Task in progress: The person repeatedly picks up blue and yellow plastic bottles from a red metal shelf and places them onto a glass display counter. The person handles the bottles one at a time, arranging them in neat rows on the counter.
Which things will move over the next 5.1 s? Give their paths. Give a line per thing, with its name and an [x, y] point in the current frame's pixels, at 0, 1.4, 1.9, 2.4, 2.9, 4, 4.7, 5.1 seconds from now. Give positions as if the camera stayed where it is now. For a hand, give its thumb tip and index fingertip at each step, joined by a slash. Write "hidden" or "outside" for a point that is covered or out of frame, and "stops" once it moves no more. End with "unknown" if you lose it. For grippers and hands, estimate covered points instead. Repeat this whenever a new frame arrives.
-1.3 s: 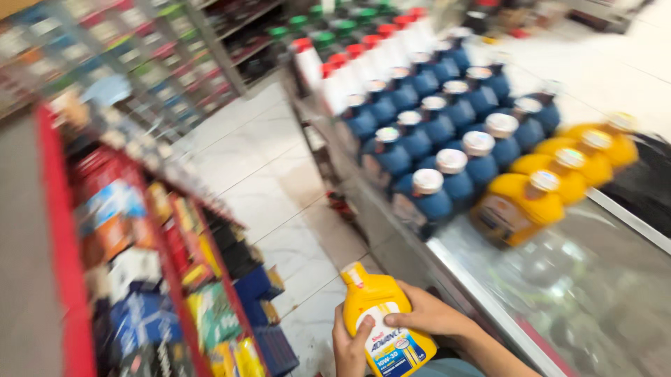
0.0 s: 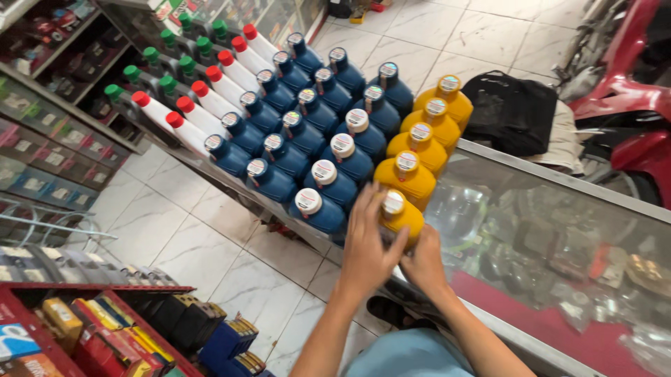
left hand: [403, 231]/[379, 195] [306, 339]/[295, 334] outside outside unknown
right hand: [395, 246]/[408, 225] [262, 358]/[264, 347] outside outside outside outside outside outside

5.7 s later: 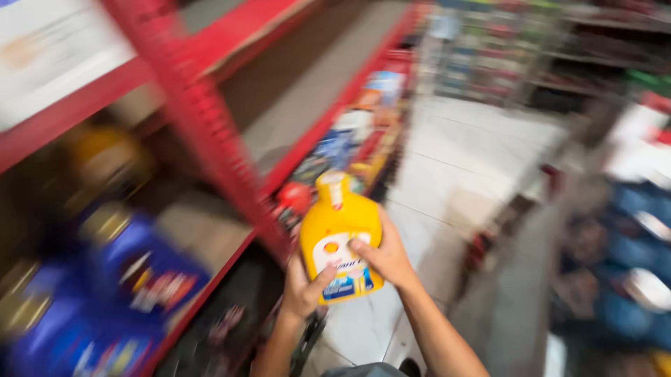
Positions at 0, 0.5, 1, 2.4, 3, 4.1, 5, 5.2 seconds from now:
yellow Shell oil bottle: [341, 241] [456, 374] outside outside outside stops
yellow Shell oil bottle: [107, 162] [107, 162] [107, 162] [107, 162] [107, 162] [107, 162] [92, 155] [81, 152]
left hand: [333, 269]/[327, 237] [433, 363]/[451, 342] outside/[565, 369] outside outside/[609, 342] [196, 254]/[144, 261] [203, 249]/[166, 248] [202, 249]/[171, 248]
right hand: [354, 242]/[357, 208] outside/[461, 373] outside outside [483, 373]/outside [190, 216]/[184, 204] [67, 146]/[102, 107] [47, 144]/[78, 105]

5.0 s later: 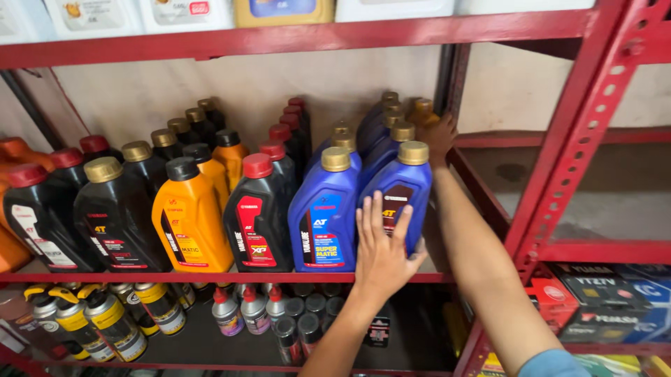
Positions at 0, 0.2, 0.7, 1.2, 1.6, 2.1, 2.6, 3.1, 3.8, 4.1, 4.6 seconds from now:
yellow Shell oil bottle: [423, 117] [418, 112] [427, 132] [440, 163] [457, 221] [469, 277] outside outside hidden hidden hidden
left hand: [422, 241]/[406, 205] [422, 239]/[410, 208] [420, 245]/[412, 204] [418, 250]/[415, 208] [417, 246]/[412, 211] [424, 295]/[415, 252] outside outside unknown
right hand: [410, 112]/[452, 101] [402, 104]/[440, 93] [401, 114]/[425, 101] [421, 125]/[454, 118] [439, 155]/[472, 149] [491, 194]/[524, 185] outside outside unknown

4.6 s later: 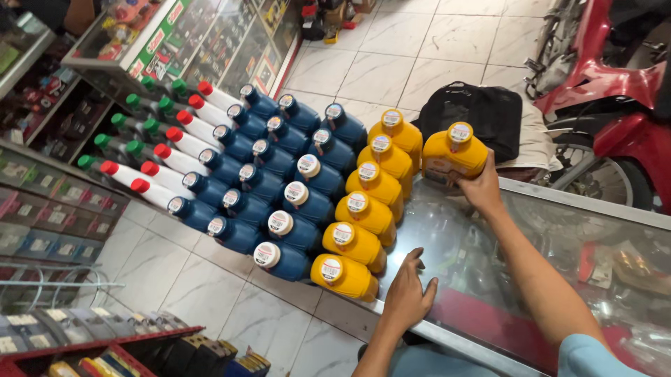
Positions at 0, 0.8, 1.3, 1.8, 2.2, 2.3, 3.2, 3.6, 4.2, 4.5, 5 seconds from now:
yellow Shell oil bottle: [454, 155] [446, 139] stops
blue Yamaha 4T oil bottle with gold cap: outside outside outside outside outside outside outside outside [480, 309] [478, 297] [458, 211]
left hand: [435, 281]/[420, 260] [433, 273]/[424, 257] outside outside outside outside outside outside [463, 330]/[430, 283] [446, 315]/[433, 262] [440, 240]/[413, 211]
right hand: [445, 168]/[470, 141] [432, 177]/[453, 151] [333, 372]/[321, 346] outside outside outside outside outside [474, 324]/[471, 296] [467, 320]/[464, 304] [446, 238]/[465, 209]

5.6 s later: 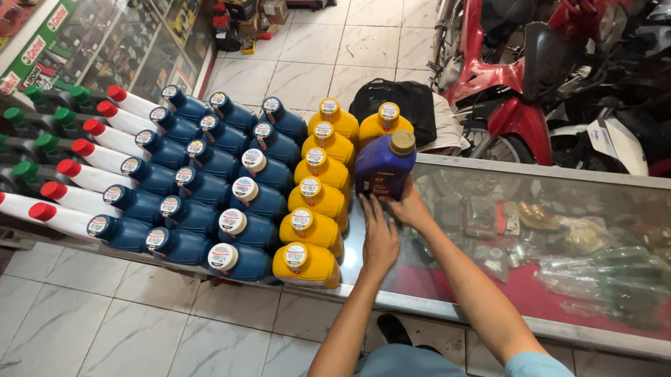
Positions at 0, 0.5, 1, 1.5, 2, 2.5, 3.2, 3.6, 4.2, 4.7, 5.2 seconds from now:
left hand: [392, 221]/[371, 195] [391, 219]/[370, 193] [388, 229]/[363, 207] [370, 359]/[348, 351] outside outside outside outside outside outside outside
right hand: [373, 192]/[399, 155] [374, 191]/[397, 155] [376, 202]/[397, 156] [312, 287]/[308, 256] outside outside unknown

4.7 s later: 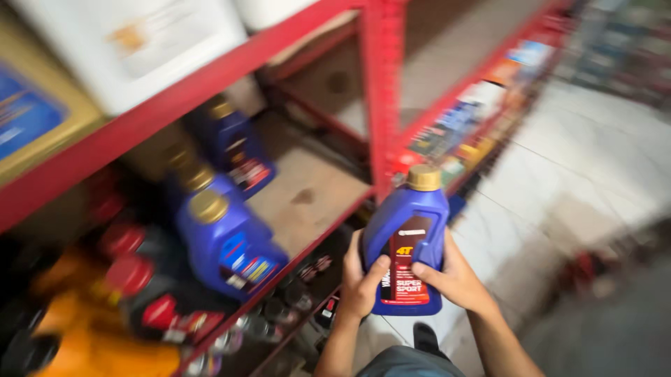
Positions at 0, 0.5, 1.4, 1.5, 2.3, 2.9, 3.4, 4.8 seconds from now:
blue Yamaha 4T oil bottle with gold cap: [408, 245] outside outside outside outside outside outside hidden
left hand: [388, 258]/[381, 232] outside/[519, 368] outside outside outside outside outside [313, 198]/[273, 179]
right hand: [414, 267]/[427, 216] outside outside outside outside outside outside [226, 147]/[259, 111]

